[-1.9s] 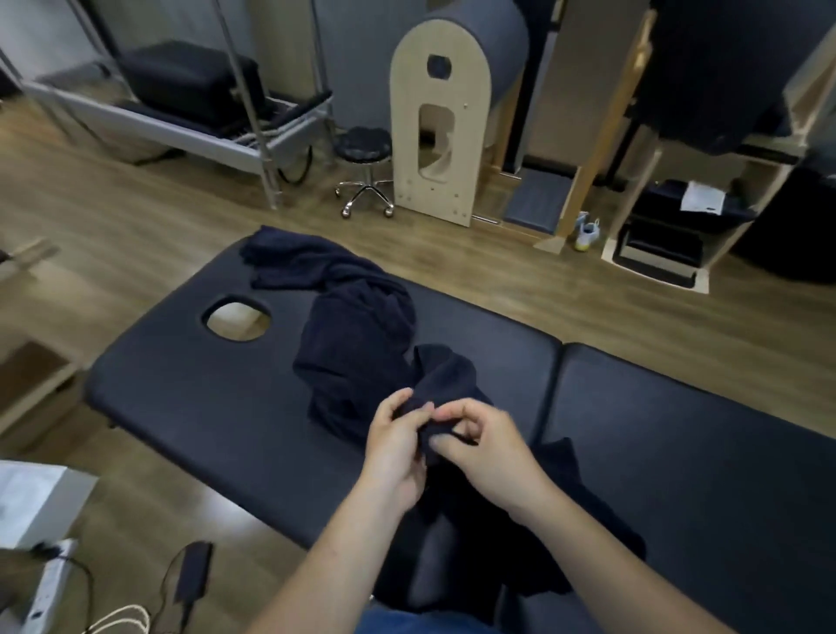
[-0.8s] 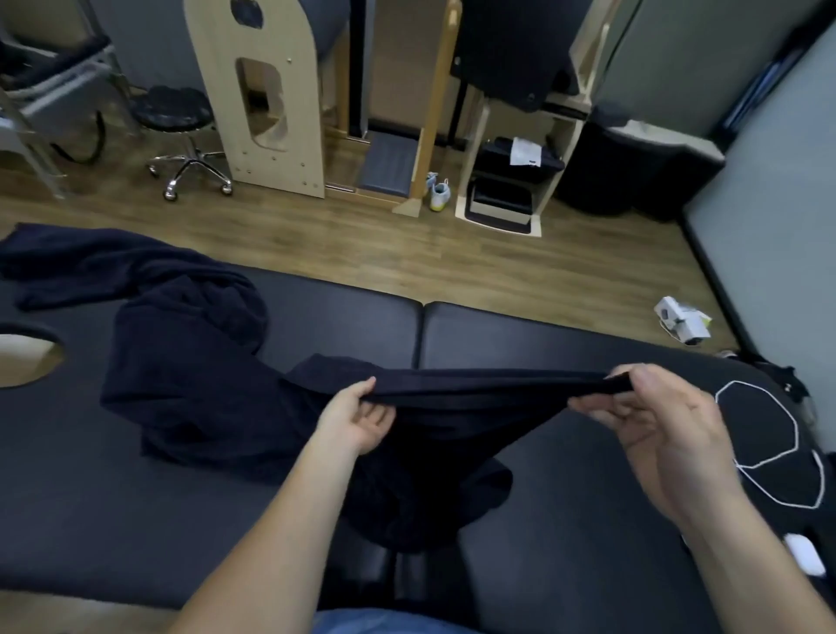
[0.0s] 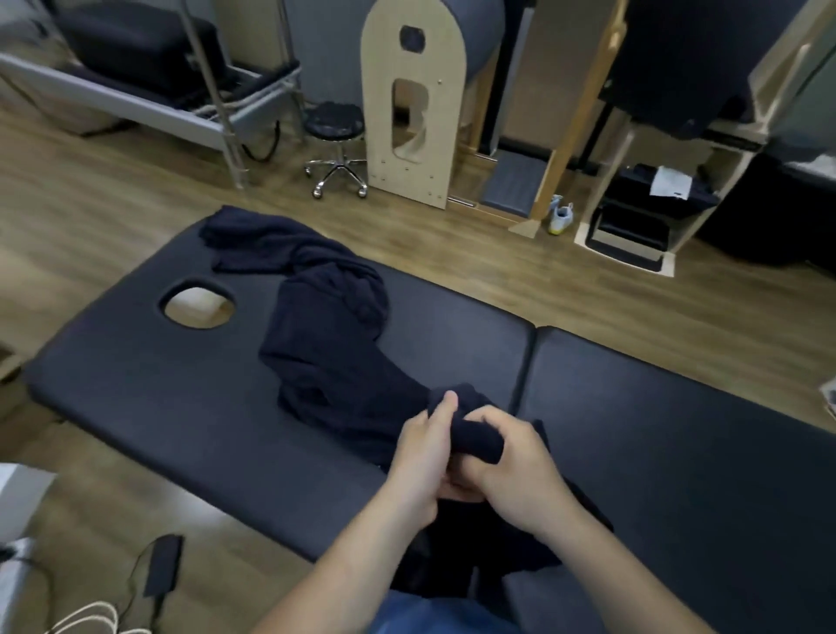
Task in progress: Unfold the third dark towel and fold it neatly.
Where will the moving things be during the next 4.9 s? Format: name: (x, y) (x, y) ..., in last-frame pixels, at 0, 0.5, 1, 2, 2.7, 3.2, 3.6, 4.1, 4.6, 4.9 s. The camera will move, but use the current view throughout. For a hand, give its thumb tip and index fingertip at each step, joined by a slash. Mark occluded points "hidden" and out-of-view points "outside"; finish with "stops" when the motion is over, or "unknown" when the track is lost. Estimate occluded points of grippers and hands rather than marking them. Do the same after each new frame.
dark navy towel: (379, 392) (395, 395) (419, 414) (423, 415) (497, 341) (500, 411) (542, 449) (490, 406) (492, 445) (484, 440)
left hand: (454, 402)/(470, 416) (402, 403)/(411, 405) (373, 384)/(372, 370) (368, 427)/(361, 421) (685, 295)/(672, 311) (469, 399)/(486, 390) (602, 428)/(645, 414) (521, 449)/(531, 441) (378, 387)/(385, 385) (386, 376)/(388, 377)
right hand: (461, 464)/(452, 442) (489, 468)/(502, 510) (575, 502)/(587, 521) (561, 452)/(565, 469) (576, 361)/(578, 332) (513, 578)/(551, 575) (670, 350)/(620, 406) (509, 487)/(513, 493) (661, 370)/(639, 369) (652, 377)/(640, 382)

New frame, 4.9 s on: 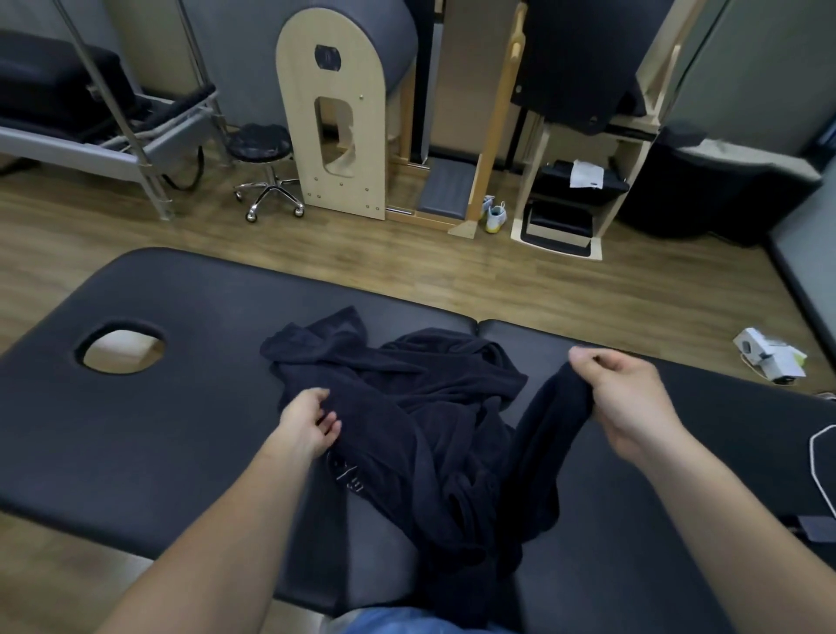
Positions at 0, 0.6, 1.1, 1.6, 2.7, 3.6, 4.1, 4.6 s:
dark navy towel: (431, 438) (437, 444) (429, 434) (464, 456) (496, 452) (521, 147) (519, 148) (513, 247)
left hand: (331, 391)/(333, 393) (373, 358)/(377, 306) (513, 431)/(485, 424) (499, 371)/(508, 345) (545, 349)/(575, 336) outside outside outside
right hand: (568, 352)/(559, 358) (586, 361)/(588, 381) (478, 415)/(469, 414) (511, 366)/(503, 355) (543, 368)/(546, 354) (835, 226)/(814, 216) outside outside/(829, 203)

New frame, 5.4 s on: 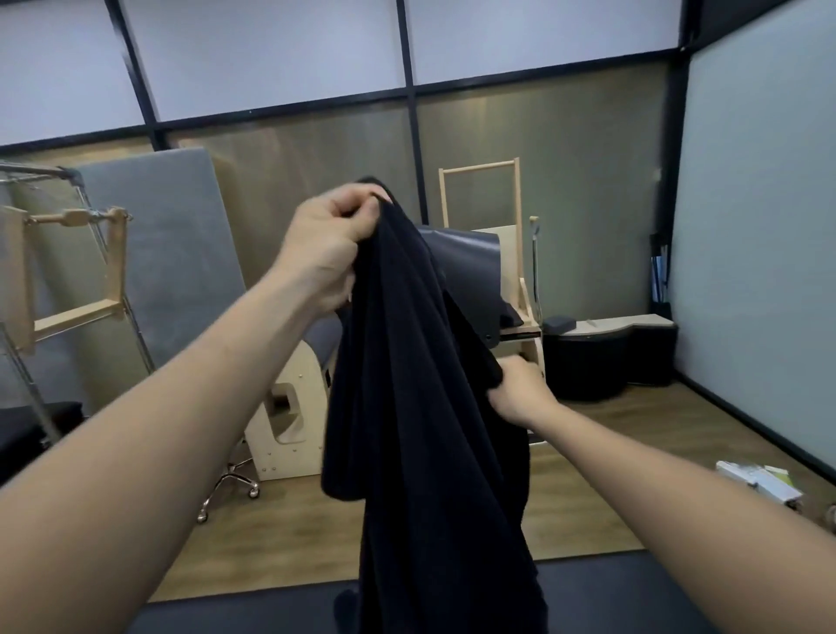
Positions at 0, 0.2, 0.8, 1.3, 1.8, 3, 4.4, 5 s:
dark navy towel: (431, 451) (403, 420) (385, 450) (418, 490) (397, 475) (359, 494) (346, 492) (377, 475)
left hand: (378, 210)/(398, 215) (232, 109)/(235, 101) (97, 265)/(105, 268) (382, 198)/(394, 205) (346, 208)/(364, 220) (303, 187)/(304, 188) (302, 188)/(320, 195) (290, 144)/(299, 148)
right hand: (497, 388)/(487, 396) (550, 413)/(534, 412) (643, 276)/(635, 272) (383, 271)/(379, 264) (365, 250)/(360, 255) (329, 262)/(320, 252) (326, 363)/(304, 345) (322, 291)/(338, 291)

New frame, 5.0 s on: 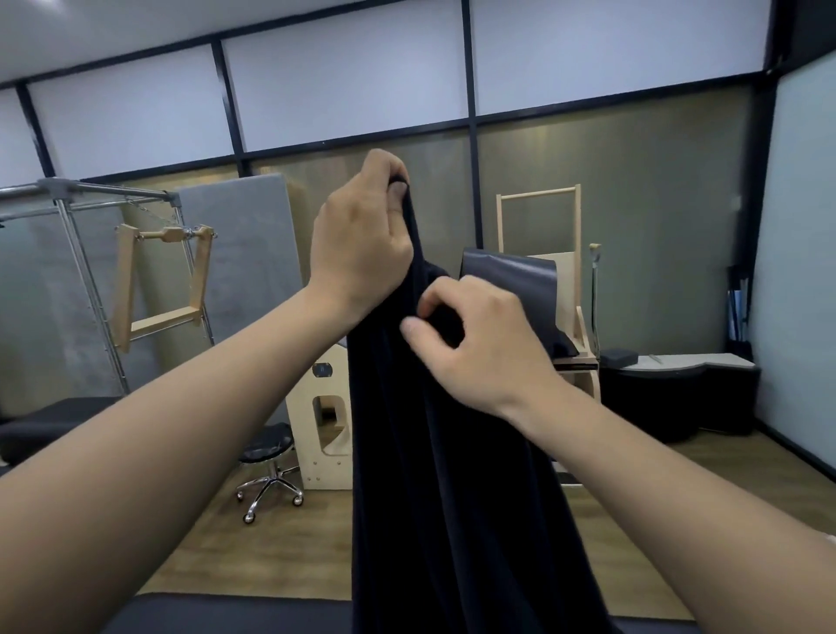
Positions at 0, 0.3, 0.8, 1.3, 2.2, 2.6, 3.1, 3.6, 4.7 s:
dark navy towel: (451, 497) (439, 469) (489, 473) (511, 498) (451, 431) (467, 453) (485, 463) (406, 440) (366, 467)
left hand: (390, 183)/(395, 186) (366, 178)/(386, 179) (359, 306)/(375, 287) (447, 368)/(434, 345) (330, 188)/(351, 183) (376, 116)/(386, 128) (447, 270)/(449, 269) (354, 162)/(350, 166) (231, 251)/(233, 247)
right hand: (409, 315)/(422, 316) (440, 341)/(448, 356) (517, 293)/(502, 286) (506, 308)/(492, 302) (475, 218)/(476, 244) (453, 320)/(464, 345) (458, 253)/(458, 266) (465, 494)/(456, 481) (593, 442)/(572, 431)

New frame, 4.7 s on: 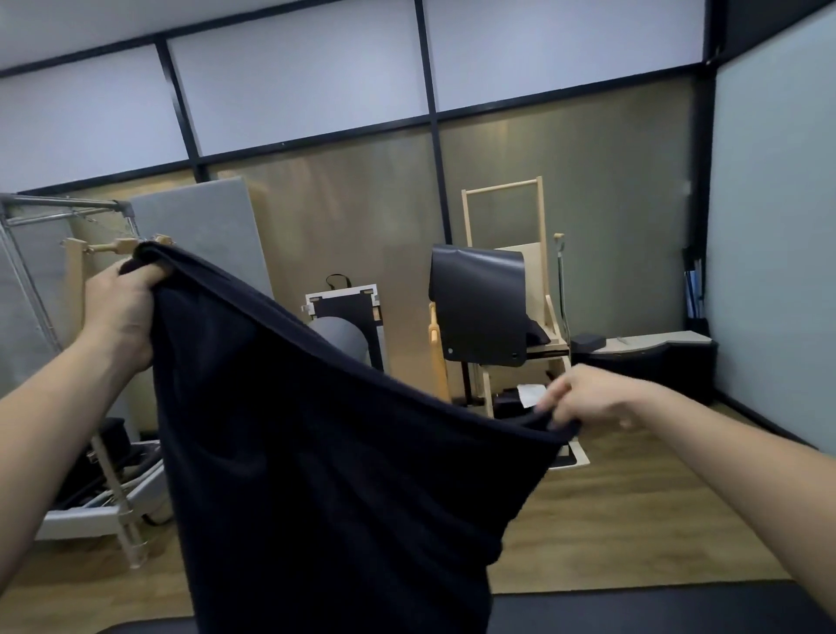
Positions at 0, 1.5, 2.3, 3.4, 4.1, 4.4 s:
dark navy towel: (333, 471) (394, 553) (407, 454) (415, 470) (419, 487) (409, 485)
left hand: (175, 261)/(178, 257) (120, 421)/(145, 412) (388, 290)/(376, 271) (416, 289)/(408, 282) (409, 290)/(416, 295) (392, 224)/(399, 228)
right hand: (556, 426)/(536, 417) (650, 280)/(651, 277) (414, 269)/(405, 260) (415, 276)/(403, 302) (412, 270)/(418, 279) (409, 386)/(407, 385)

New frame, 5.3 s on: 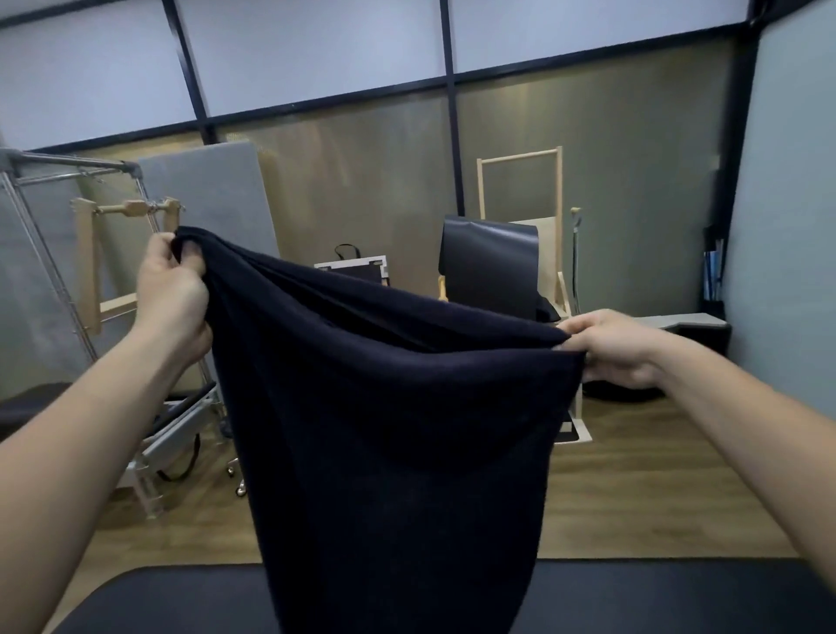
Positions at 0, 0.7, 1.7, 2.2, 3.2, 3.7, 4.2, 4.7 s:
dark navy towel: (392, 451) outside outside (405, 621) (445, 230) (403, 252) (407, 286) (391, 372)
left hand: (192, 240)/(202, 245) (423, 467)/(431, 473) (200, 593)/(208, 587) (271, 496)/(279, 498) outside (183, 93)/(196, 69) (247, 163)/(247, 148) (249, 319)/(248, 333)
right hand: (554, 358)/(541, 351) (452, 550)/(447, 560) (520, 523)/(567, 563) (668, 600)/(674, 590) outside (607, 87)/(617, 86) (558, 71)/(553, 60) (610, 242)/(615, 282)

